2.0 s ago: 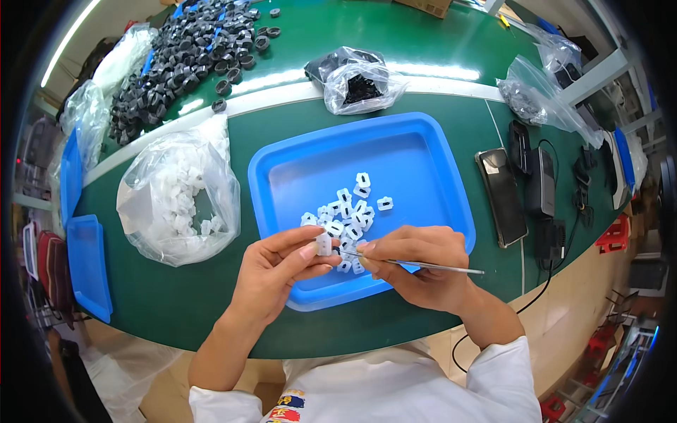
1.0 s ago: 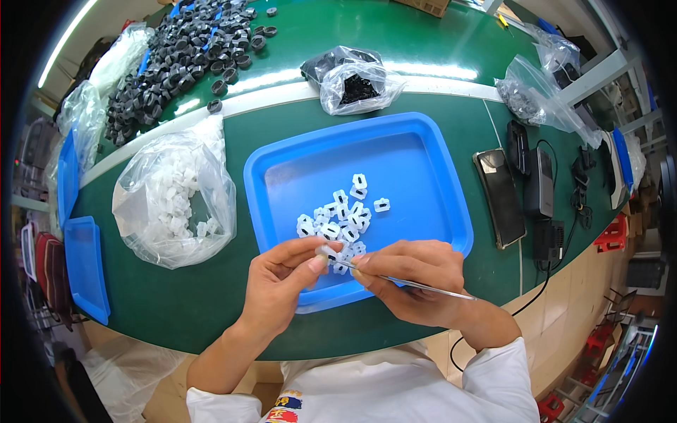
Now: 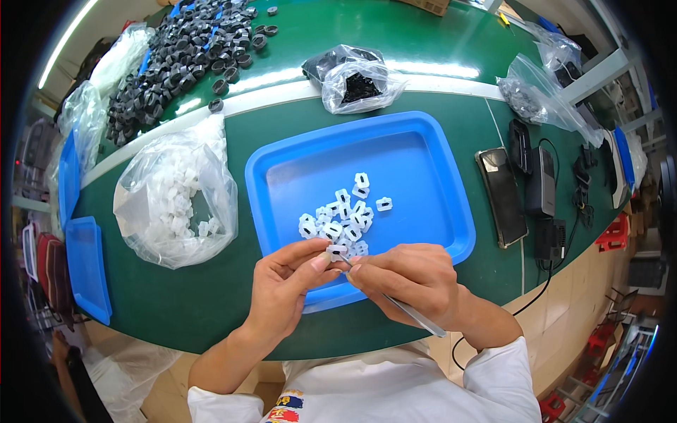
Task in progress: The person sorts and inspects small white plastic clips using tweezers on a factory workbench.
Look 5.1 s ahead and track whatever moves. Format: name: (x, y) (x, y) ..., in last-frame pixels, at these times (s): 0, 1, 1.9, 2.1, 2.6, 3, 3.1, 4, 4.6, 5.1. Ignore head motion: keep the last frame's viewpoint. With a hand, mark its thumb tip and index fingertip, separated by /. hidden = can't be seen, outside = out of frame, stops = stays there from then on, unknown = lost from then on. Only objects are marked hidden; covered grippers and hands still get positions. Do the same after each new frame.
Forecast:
metal tweezers: (396, 300) (395, 311) (401, 292) (396, 293) hidden hidden hidden (425, 258) (426, 250) (424, 246)
left hand: (321, 259)/(327, 241) (325, 261)/(332, 245) (333, 273)/(332, 251) (328, 272)/(329, 252) (298, 251)/(296, 232) (311, 228)/(309, 202) (321, 223)/(320, 199) (317, 254)/(319, 241) (322, 260)/(326, 244) (318, 257)/(325, 240)
right hand: (358, 277)/(359, 270) (363, 285)/(362, 280) (364, 274)/(365, 269) (359, 276)/(360, 269) (325, 266)/(334, 259) (306, 260)/(309, 249) (302, 261)/(307, 250) (378, 254)/(382, 240) (378, 246)/(383, 230) (379, 241)/(383, 223)

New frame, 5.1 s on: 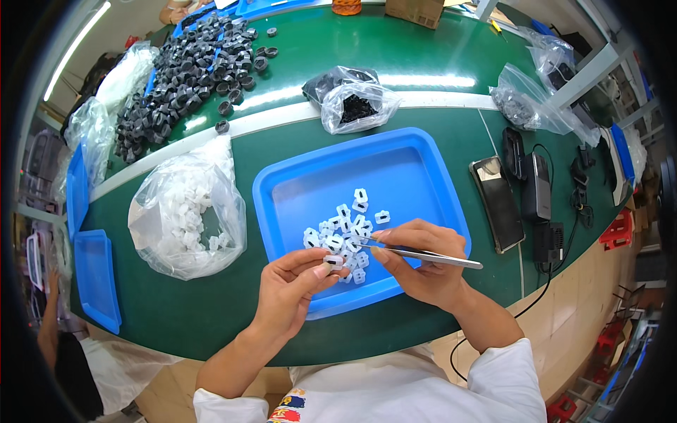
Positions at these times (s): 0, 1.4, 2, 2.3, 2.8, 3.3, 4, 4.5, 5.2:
metal tweezers: (419, 254) (381, 91) (382, 92) (386, 91) (414, 139) (422, 204) (410, 228) (403, 231) (404, 265)
small white plastic clip: (333, 261) (342, 276) (352, 274) hidden hidden hidden hidden hidden hidden
small white plastic clip: hidden hidden hidden hidden hidden hidden hidden (213, 225) (319, 253)
left hand: (323, 268)/(329, 251) (345, 284)/(342, 272) (355, 283)/(352, 269) (347, 274)/(343, 261) (190, 227)/(184, 217) (219, 244)/(222, 225) (209, 221)/(209, 207) (213, 237)/(214, 216) (309, 257)/(316, 238)
right hand: (378, 251)/(381, 234) (365, 103)/(366, 98) (366, 102)/(367, 98) (365, 100)/(367, 98) (380, 144)/(384, 140) (384, 211)/(384, 200) (371, 233)/(370, 227) (367, 240)/(365, 231) (362, 270)/(360, 258)

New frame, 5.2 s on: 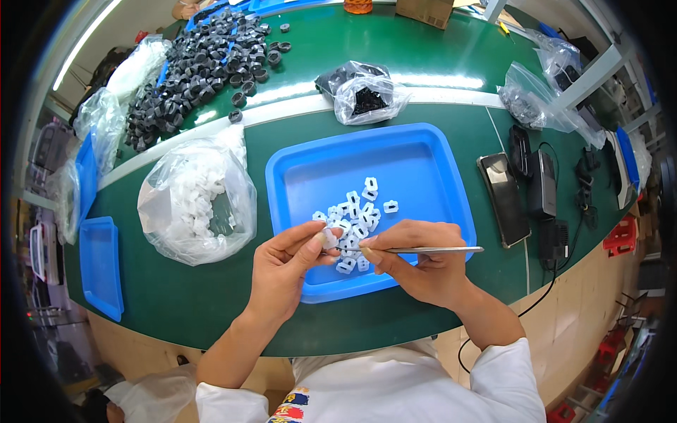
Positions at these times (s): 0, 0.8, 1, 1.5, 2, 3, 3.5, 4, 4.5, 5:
metal tweezers: (413, 250) (414, 281) (404, 303) (394, 317) (386, 321) (405, 293) (410, 279) (436, 229) (390, 89) (393, 90)
small white plastic clip: (328, 239) (334, 270) (334, 273) (334, 271) (334, 269) (327, 261) (324, 258) (326, 260) (328, 240) (320, 246)
left hand: (318, 243)/(325, 224) (322, 257)/(333, 252) (324, 258)/(337, 256) (321, 255)/(335, 251) (322, 271)/(333, 243) (316, 265)/(324, 247) (315, 263)/(322, 245) (319, 265)/(325, 248) (322, 247)/(323, 234) (326, 244)/(320, 229)
right hand: (371, 254)/(369, 242) (373, 279)/(372, 270) (367, 290)/(365, 285) (366, 293)/(359, 291) (365, 297)/(359, 291) (372, 282)/(370, 272) (372, 268)/(371, 258) (397, 220)/(400, 209) (377, 98)/(378, 94) (378, 98)/(377, 95)

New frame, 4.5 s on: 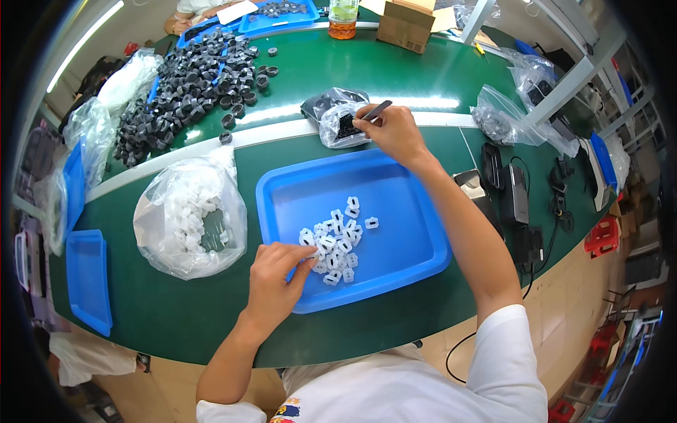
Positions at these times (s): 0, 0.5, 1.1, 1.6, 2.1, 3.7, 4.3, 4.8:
metal tweezers: (371, 114) (374, 114) (375, 115) (401, 137) (407, 234) (365, 310) (384, 306) (392, 292)
small white plastic clip: (316, 254) (310, 259) (302, 265) stops
small white plastic clip: hidden hidden hidden hidden (225, 235) (328, 256) stops
left hand: (311, 260)/(312, 248) (314, 257)/(309, 243) (312, 256)/(310, 244) (208, 228)/(205, 214) (224, 238)/(222, 221) (315, 259)/(321, 246) stops
right hand: (360, 123)/(360, 119) (360, 122)/(359, 119) (361, 123)/(360, 119) (375, 144)/(375, 142) (368, 242)/(364, 231) (356, 287)/(348, 282) (364, 289)/(355, 279) (364, 279)/(361, 269)

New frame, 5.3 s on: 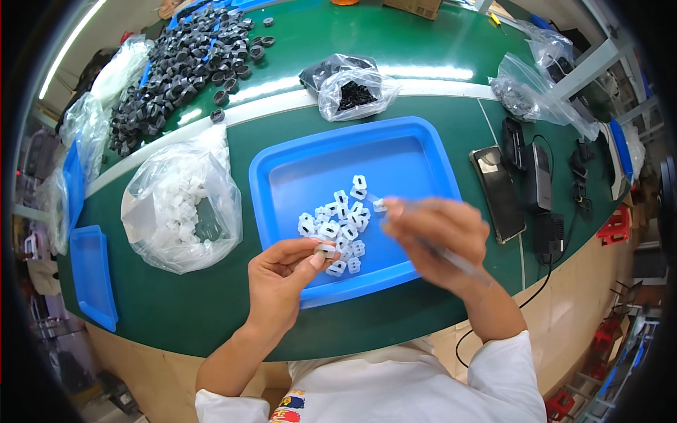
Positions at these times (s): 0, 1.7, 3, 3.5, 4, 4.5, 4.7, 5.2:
metal tweezers: (436, 245) (386, 82) (425, 218) (413, 233) (403, 239) (401, 237) stops
small white plastic clip: hidden hidden (235, 224) (326, 245) (331, 250) stops
left hand: (319, 259)/(321, 242) (337, 262)/(335, 243) (235, 230)/(235, 210) (319, 256)/(317, 235) (322, 265)/(324, 237) (322, 263)/(321, 230) (326, 267)/(322, 234) (325, 262)/(318, 231)
right hand: (388, 221)/(392, 207) (367, 93)/(368, 89) (384, 232)/(382, 221) (377, 249)/(372, 240) (367, 254)/(362, 244) (366, 253)/(361, 244) (364, 252)/(360, 244) (370, 247)/(365, 242)

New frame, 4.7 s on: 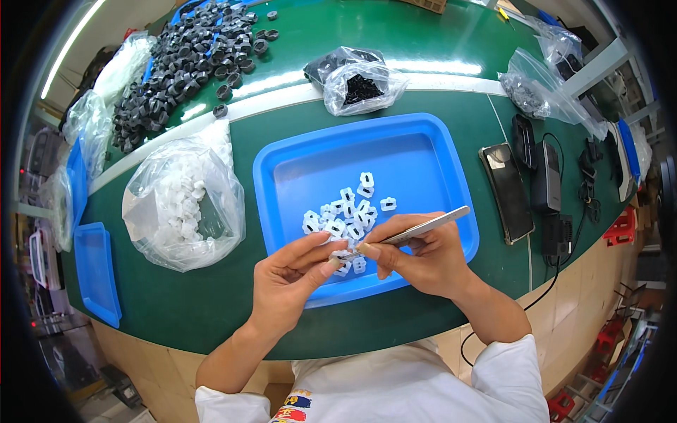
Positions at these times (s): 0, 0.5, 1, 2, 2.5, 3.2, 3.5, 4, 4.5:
metal tweezers: (406, 234) (411, 233) (402, 233) (420, 216) (426, 210) (436, 198) (425, 94) (382, 74) (392, 69)
small white plastic clip: (340, 256) (337, 254) (334, 259) (328, 247) (325, 248) (323, 252) (337, 253) hidden hidden
left hand: (330, 267)/(326, 233) (329, 261)/(322, 230) (326, 266)/(323, 236) (317, 255)/(317, 228) (310, 251)/(314, 225) (312, 254)/(314, 231) (330, 263)/(331, 251) (326, 255)/(328, 235) (324, 253)/(321, 230)
right hand: (369, 252)/(365, 244) (375, 248)/(370, 242) (368, 252)/(363, 245) (388, 232)/(382, 225) (394, 222)/(387, 215) (401, 207)/(396, 200) (394, 105)/(395, 100) (368, 81)/(370, 77) (373, 77)/(373, 76)

